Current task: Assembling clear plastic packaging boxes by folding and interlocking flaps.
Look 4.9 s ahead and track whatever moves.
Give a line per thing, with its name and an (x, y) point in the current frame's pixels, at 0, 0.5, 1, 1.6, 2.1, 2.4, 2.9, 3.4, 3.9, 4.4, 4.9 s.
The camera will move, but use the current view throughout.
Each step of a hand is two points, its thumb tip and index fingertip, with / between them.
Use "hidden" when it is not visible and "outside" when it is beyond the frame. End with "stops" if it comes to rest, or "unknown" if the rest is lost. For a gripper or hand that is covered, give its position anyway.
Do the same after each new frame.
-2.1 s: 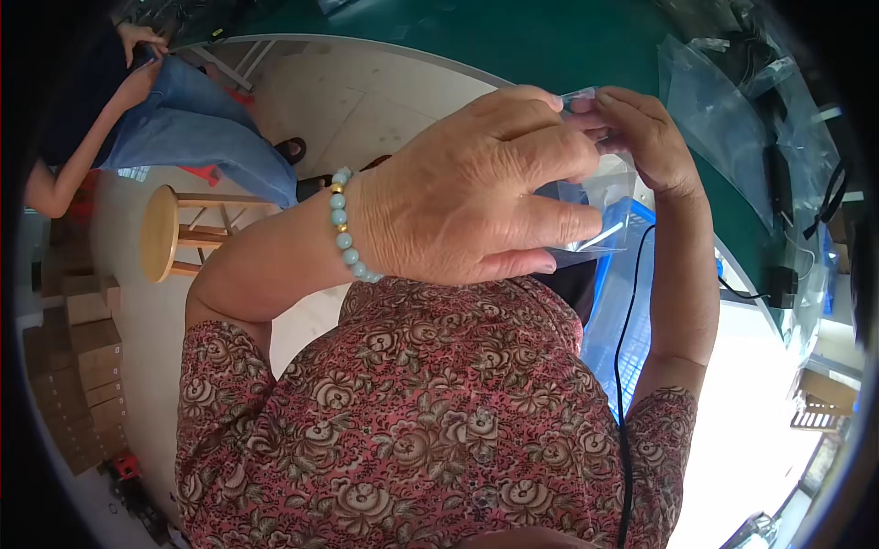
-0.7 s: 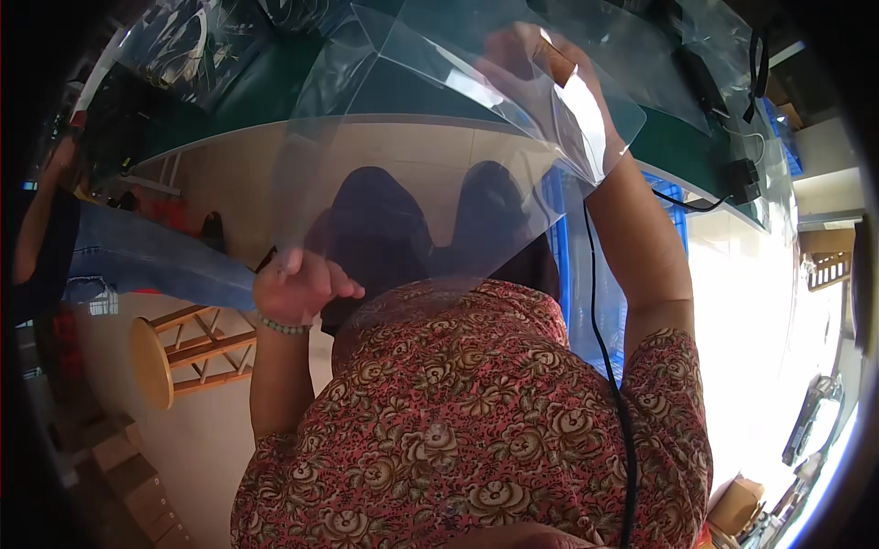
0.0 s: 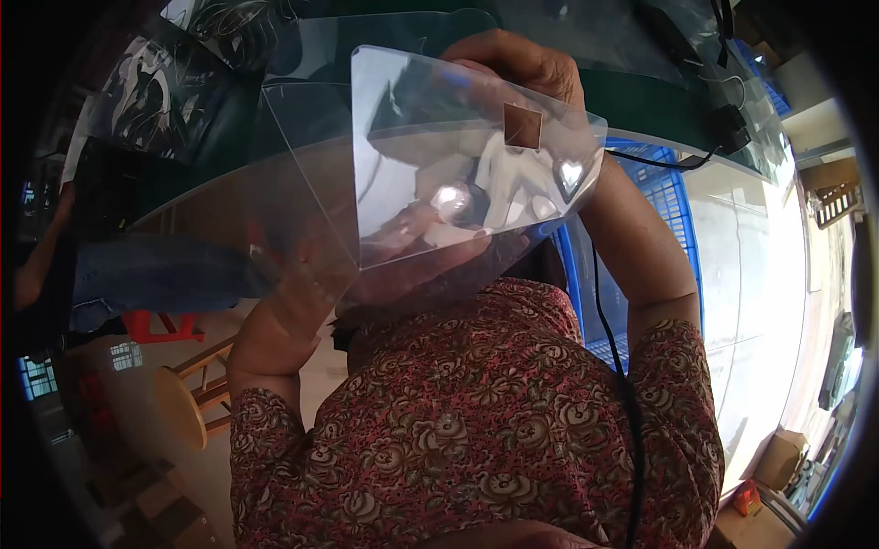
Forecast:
clear plastic folding box: (419, 185) (443, 190) (446, 204) (442, 199) (436, 211) (431, 208) (440, 207) (443, 211) (434, 222) (445, 238) (452, 235)
left hand: (456, 235)/(468, 180) (515, 183)/(563, 117) (501, 159)/(515, 148) (508, 191)/(499, 124) (499, 191)/(487, 172) (475, 167)/(476, 150) (450, 148)/(463, 128) (447, 149)/(456, 132) (484, 181)/(475, 148) (489, 196)/(482, 145) (513, 207)/(512, 146)
right hand: (449, 94)/(437, 72) (480, 144)/(476, 73) (498, 114)/(482, 109) (524, 92)/(503, 81) (545, 61)/(497, 78) (540, 103)/(498, 114) (516, 101)/(489, 115) (507, 108)/(491, 123) (536, 185)/(505, 142) (527, 199)/(516, 160) (533, 180)/(521, 157)

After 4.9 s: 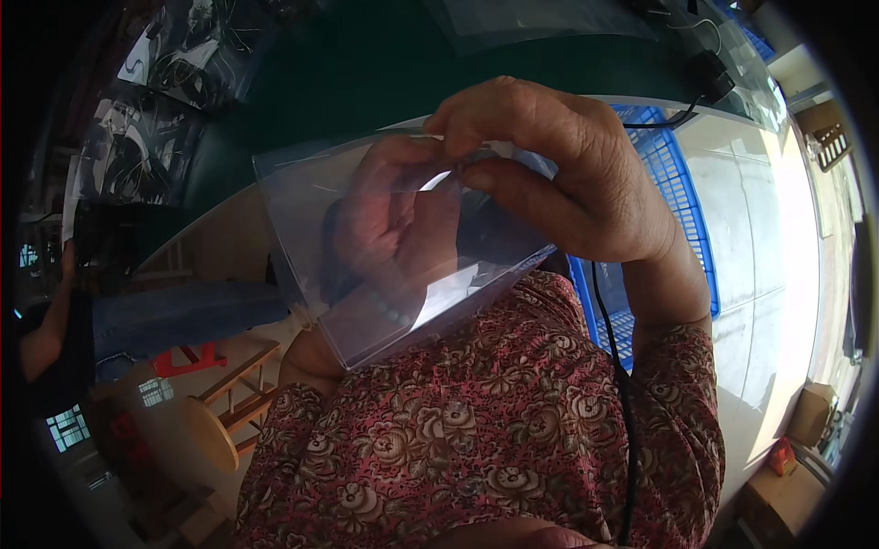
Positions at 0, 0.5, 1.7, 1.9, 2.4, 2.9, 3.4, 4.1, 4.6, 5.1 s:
clear plastic folding box: (398, 244) (425, 215) (713, 268) (655, 224) (655, 238) (639, 201) hidden hidden hidden hidden
clear plastic folding box: (543, 16) (543, 16) (543, 16) (543, 16) (543, 16) (543, 16) (543, 16) (405, 0) (376, 45) (393, 32)
left hand: (459, 203)/(442, 145) (433, 185)/(402, 109) (588, 207)/(593, 207) (565, 212)/(572, 211) (552, 208)/(560, 209) (549, 213)/(556, 211) (567, 190)/(568, 186) (293, 130)/(325, 122) (321, 82)/(315, 49) (314, 84)/(312, 18)
right hand: (473, 173)/(451, 155) (516, 275)/(499, 147) (733, 259)/(714, 252) (696, 226)/(678, 238) (715, 255)/(704, 248) (695, 217)/(685, 221) (740, 112)/(739, 92) (529, 38)/(526, 30) (498, 96)/(490, 79) (492, 97)/(479, 72)

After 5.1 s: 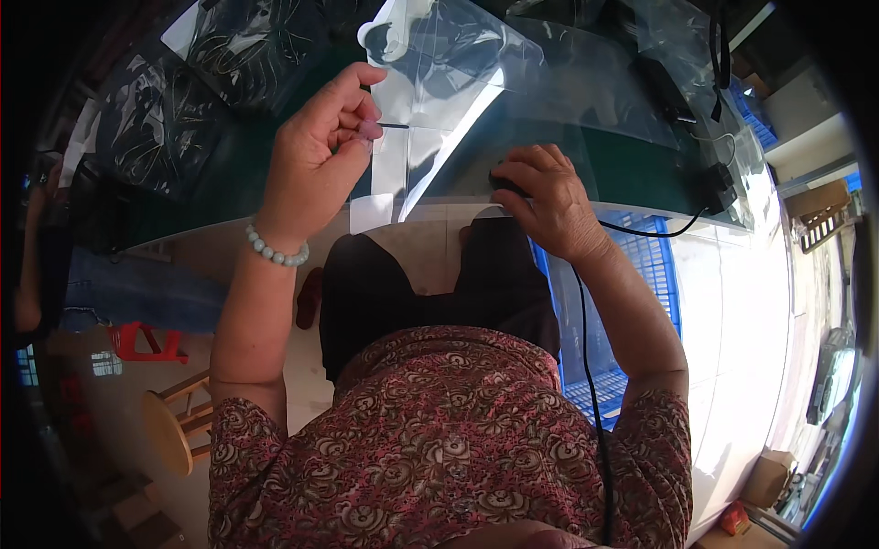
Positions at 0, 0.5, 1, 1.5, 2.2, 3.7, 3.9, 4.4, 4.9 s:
clear plastic folding box: (460, 130) (440, 126) (450, 115) (481, 95) (421, 59) (448, 110) (454, 112) (439, 93) (435, 72)
left hand: (354, 140)/(377, 70) (348, 112)/(371, 90) (366, 155)/(412, 75) (415, 141)/(453, 122) (408, 37)/(426, 21) (447, 181)/(456, 149) (443, 176)/(452, 149) (419, 150)/(425, 120) (412, 131)/(417, 120)
right hand: (505, 195)/(501, 169) (499, 192)/(484, 160) (535, 107)/(545, 75) (496, 78)/(535, 48) (465, 96)/(494, 43) (540, 111)/(541, 115) (545, 120)/(553, 110) (507, 135)/(495, 113) (502, 127)/(493, 110)

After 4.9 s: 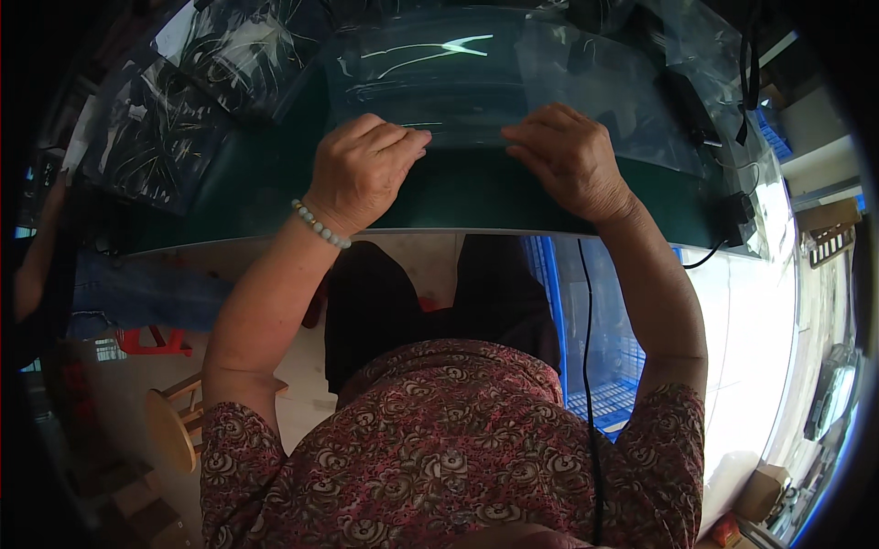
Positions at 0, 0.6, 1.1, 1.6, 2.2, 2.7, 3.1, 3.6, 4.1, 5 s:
clear plastic folding box: (446, 85) (434, 136) (427, 131) (421, 136) (405, 150) (394, 185) (396, 247) (313, 359) (285, 452) (340, 375)
left hand: (419, 149)/(425, 137) (438, 216)/(435, 204) (484, 213)/(484, 160) (482, 220)/(489, 167) (451, 257)/(450, 207) (350, 244)/(378, 237) (312, 325)/(335, 306) (239, 414)/(215, 328) (317, 525)/(256, 494) (307, 413)/(298, 399)
right hand: (518, 148)/(509, 130) (509, 216)/(503, 210) (455, 132)/(441, 100) (412, 93)/(416, 69) (414, 70)/(413, 49) (397, 62)/(423, 48) (577, 151)/(553, 165) (414, 262)/(418, 212) (315, 404)/(287, 402) (398, 370)/(350, 341)

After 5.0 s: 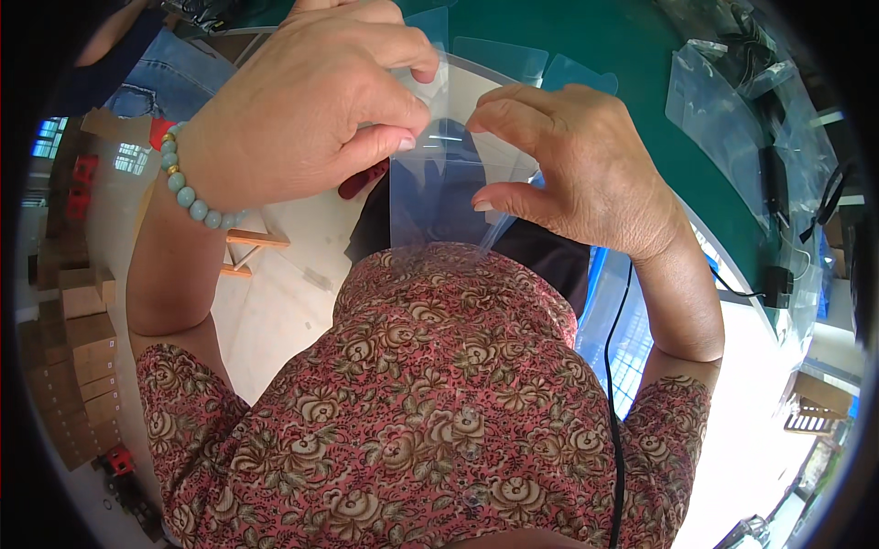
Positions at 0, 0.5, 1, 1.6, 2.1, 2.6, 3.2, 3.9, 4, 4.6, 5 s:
clear plastic folding box: (460, 144) (458, 142) (452, 135) (449, 133) (445, 136) (445, 145) (482, 163) (475, 148) (473, 148) (456, 169) (466, 178)
left hand: (409, 151)/(412, 131) (429, 169)/(429, 146) (409, 102)/(406, 110) (359, 126)/(364, 84) (399, 154)/(390, 135) (398, 169)/(393, 160) (434, 198)/(435, 190) (437, 189)/(426, 168) (435, 191)/(426, 171) (426, 190)/(432, 179) (450, 221)/(446, 207)
right hand: (496, 190)/(482, 127) (487, 189)/(472, 151) (546, 150)/(549, 117) (528, 137)/(517, 83) (507, 171)/(493, 125) (510, 183)/(512, 179) (582, 203)/(547, 152) (527, 165)/(529, 131) (522, 174)/(516, 134) (517, 198)/(512, 183) (511, 224)/(511, 216)

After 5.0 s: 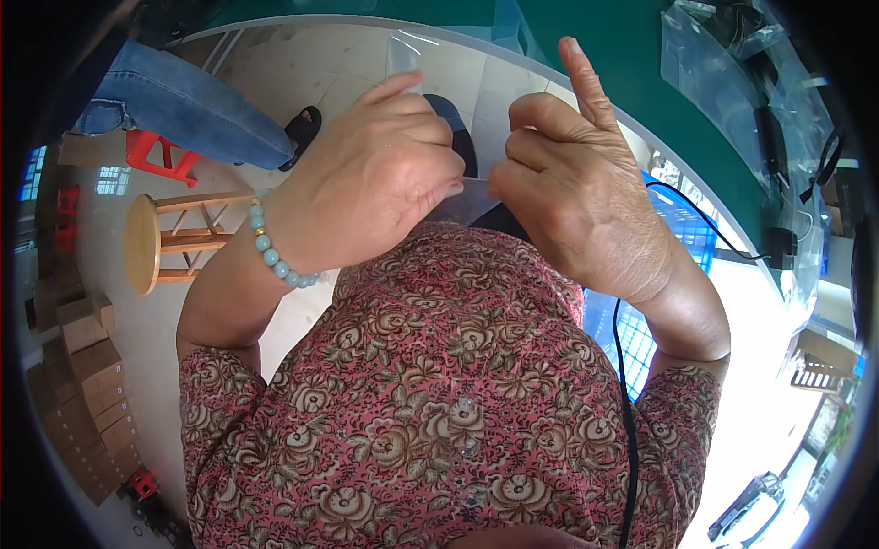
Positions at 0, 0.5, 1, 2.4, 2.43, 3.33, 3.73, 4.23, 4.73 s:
clear plastic folding box: (460, 144) (459, 142) (387, 150) (338, 144) (338, 145) (363, 152) (364, 155) (403, 141) (489, 112)
left hand: (446, 193)/(440, 179) (334, 182)/(350, 183) (286, 111)/(305, 76) (314, 154)/(309, 148) (313, 155)/(308, 152) (326, 210)/(324, 204) (340, 160)/(372, 147) (351, 171)/(406, 159) (365, 159)/(405, 148)
right hand: (515, 191)/(515, 182) (628, 93)/(591, 16) (488, 69)/(484, 34) (410, 139)/(389, 120) (412, 143)/(390, 127) (434, 107)/(362, 65) (403, 108)/(352, 73) (436, 58)/(416, 40) (521, 36)/(498, 38)

